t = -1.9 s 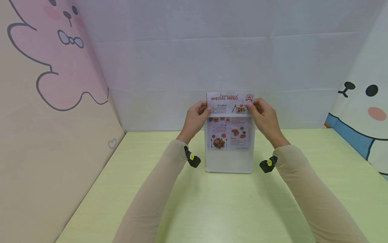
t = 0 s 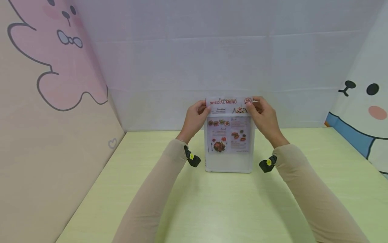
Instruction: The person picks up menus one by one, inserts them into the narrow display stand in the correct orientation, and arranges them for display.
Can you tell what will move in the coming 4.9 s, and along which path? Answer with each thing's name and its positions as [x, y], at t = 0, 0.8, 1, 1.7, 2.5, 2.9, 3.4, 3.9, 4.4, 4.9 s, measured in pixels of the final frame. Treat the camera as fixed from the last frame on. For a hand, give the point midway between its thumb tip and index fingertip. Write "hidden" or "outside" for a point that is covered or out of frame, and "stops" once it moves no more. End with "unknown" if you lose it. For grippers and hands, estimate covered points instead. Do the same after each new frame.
printed special menu sheet: [229, 126] [229, 128] [229, 128] [229, 128] [229, 131] stops

